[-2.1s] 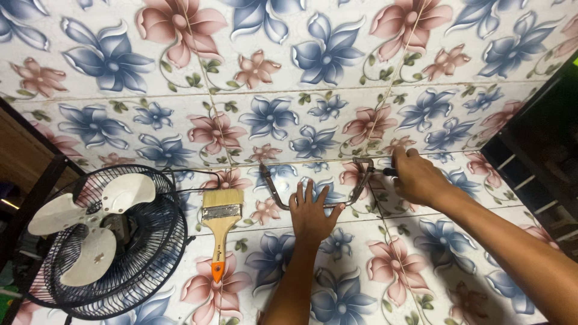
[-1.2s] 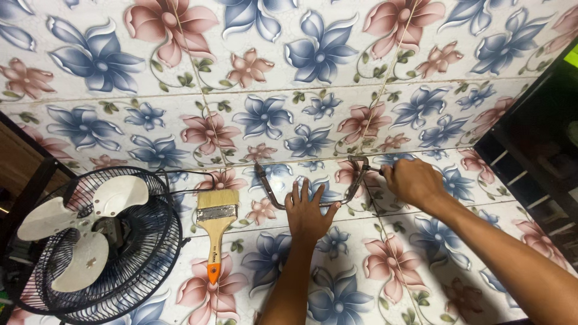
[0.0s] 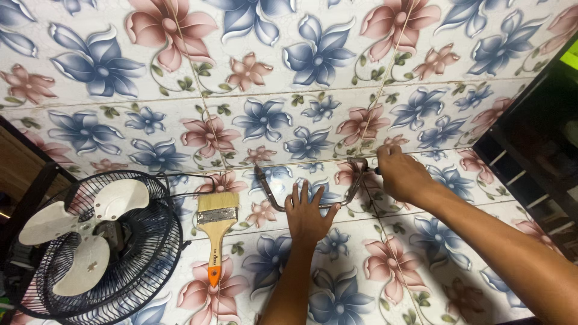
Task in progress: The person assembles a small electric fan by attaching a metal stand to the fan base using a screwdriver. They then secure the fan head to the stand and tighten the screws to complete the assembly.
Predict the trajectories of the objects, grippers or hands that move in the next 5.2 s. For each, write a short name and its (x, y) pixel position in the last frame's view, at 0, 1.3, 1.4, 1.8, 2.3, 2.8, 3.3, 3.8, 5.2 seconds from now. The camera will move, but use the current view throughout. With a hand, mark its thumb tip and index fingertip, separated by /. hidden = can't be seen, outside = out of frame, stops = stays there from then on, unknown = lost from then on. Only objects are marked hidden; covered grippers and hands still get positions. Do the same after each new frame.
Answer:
right hand: (385, 175)/(385, 153) (380, 176)/(386, 168) (380, 175)/(388, 169) (370, 176)/(384, 162) (384, 176)/(384, 170) (371, 178)/(385, 167) (379, 178)/(383, 172) (385, 173)/(387, 190) (367, 171)/(370, 167)

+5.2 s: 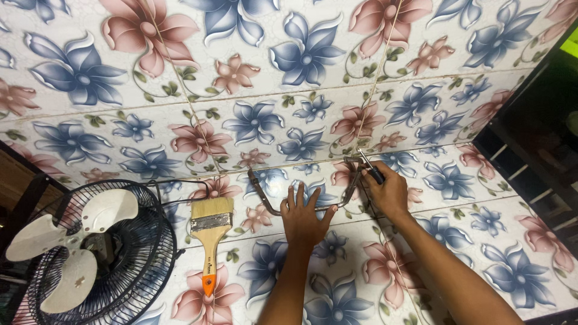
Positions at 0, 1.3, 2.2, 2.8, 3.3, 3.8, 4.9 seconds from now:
U-shaped metal fan stand: (319, 209) (316, 211) (292, 216) (298, 217) (295, 228) (299, 228) (301, 239)
black-handled screwdriver: (372, 169) (362, 241) (362, 239) (362, 230) (352, 237) (355, 239) (361, 242)
left hand: (335, 207)/(317, 188) (329, 212)/(321, 197) (332, 151)/(335, 155) (231, 193)/(244, 206) (243, 210)/(247, 211) (255, 218)/(247, 215) (305, 267)/(308, 246)
right hand: (363, 171)/(366, 167) (364, 250)/(367, 239) (369, 253)/(373, 244) (370, 252)/(374, 242) (356, 260)/(361, 235) (356, 262)/(361, 238) (363, 261)/(366, 248)

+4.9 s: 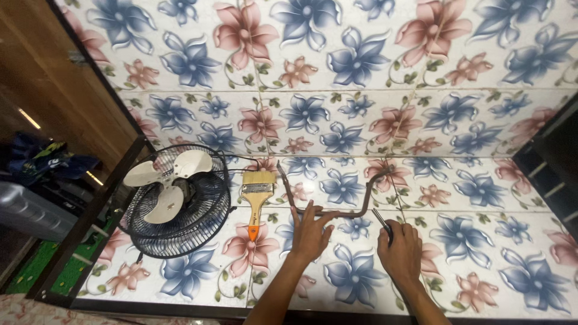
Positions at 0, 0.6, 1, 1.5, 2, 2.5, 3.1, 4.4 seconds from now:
black-handled screwdriver: (384, 225) (386, 228) (380, 226) (387, 236) stops
fan head with white blades and rear cage: (175, 191) (175, 191) (175, 191) (165, 191) (175, 192) (246, 184) (224, 179) (250, 158)
left hand: (332, 228)/(337, 212) (286, 237)/(286, 236) (201, 246)/(201, 266) (114, 215)/(109, 218) (133, 232)/(128, 221) (198, 229)/(192, 215) (185, 229)/(179, 212) (205, 208)/(192, 190)
right hand: (382, 231)/(387, 222) (380, 234)/(385, 221) (362, 236)/(362, 229) (226, 192)/(235, 184) (213, 201)/(215, 188) (294, 209)/(295, 187) (278, 202)/(280, 173) (323, 184)/(300, 177)

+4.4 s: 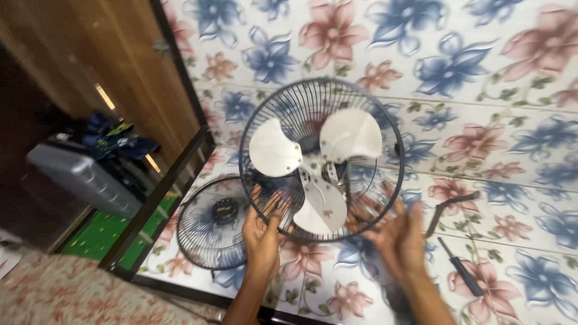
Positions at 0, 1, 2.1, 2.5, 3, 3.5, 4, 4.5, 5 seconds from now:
U-shaped metal fan stand: (437, 213) (437, 213) (437, 213) (437, 213) (437, 213) (515, 221) (450, 244) (439, 209) (452, 201)
fan head with white blades and rear cage: (321, 162) (400, 235) (418, 197) (410, 191) (408, 192) (386, 173) (355, 133) (359, 131) (362, 139)
left hand: (278, 210)/(265, 189) (340, 231)/(336, 211) (361, 196)/(360, 189) (364, 187)/(360, 181) (358, 189)/(356, 179) (337, 190)/(340, 178) (324, 185)/(318, 173) (331, 196)/(326, 177) (334, 194)/(330, 183)
right hand: (412, 205)/(380, 191) (445, 251)/(439, 243) (478, 205)/(498, 187) (473, 194)/(477, 186) (468, 204)/(475, 201) (478, 233)/(481, 205) (424, 265)/(425, 247) (325, 239)/(330, 233) (421, 192)/(422, 180)

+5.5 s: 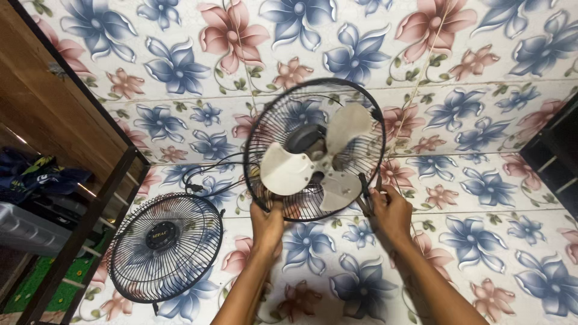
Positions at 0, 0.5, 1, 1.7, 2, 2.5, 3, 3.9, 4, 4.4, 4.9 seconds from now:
U-shaped metal fan stand: (366, 197) (374, 205) (387, 196) (389, 208) (391, 213) (300, 184) (305, 187) (319, 183) (317, 182) (313, 182) (381, 211)
fan head with white blades and rear cage: (314, 151) (327, 178) (335, 183) (338, 183) (338, 178) (337, 175) (343, 173) (338, 180) (338, 179) (341, 185) (340, 184)
left hand: (278, 202)/(267, 191) (286, 210)/(290, 200) (287, 194)/(287, 191) (325, 231)/(311, 221) (389, 231)/(373, 207) (397, 206)/(390, 179) (394, 201)/(393, 183) (391, 193)/(389, 180) (389, 193)/(387, 180) (380, 193)/(384, 186) (311, 226)/(301, 235)
right hand: (373, 191)/(377, 190) (390, 208)/(392, 192) (387, 207)/(387, 205) (388, 209)/(390, 208) (385, 212)/(389, 210) (378, 220)/(385, 208) (369, 224)/(376, 209) (386, 233)/(385, 225) (403, 226)/(400, 221) (417, 218)/(420, 209) (416, 218)/(419, 209)

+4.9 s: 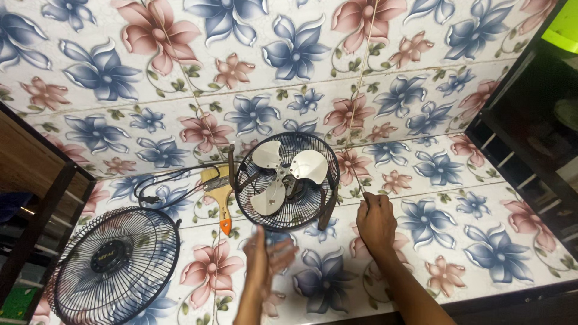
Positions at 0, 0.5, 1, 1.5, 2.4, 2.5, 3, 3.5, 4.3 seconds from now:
fan head with white blades and rear cage: (287, 181) (287, 180) (280, 177) (271, 166) stops
left hand: (261, 227)/(255, 236) (275, 219)/(270, 220) (277, 225)/(269, 210) (272, 217)/(274, 205) (271, 217)/(273, 205) (271, 218)/(272, 206) stops
right hand: (362, 203)/(365, 194) (360, 203)/(362, 196) (362, 203)/(363, 198) (363, 200)/(364, 198) (329, 184)/(325, 183) (327, 183)/(324, 182) (328, 183)/(324, 180) (332, 180)/(327, 183) (333, 178)/(330, 174)

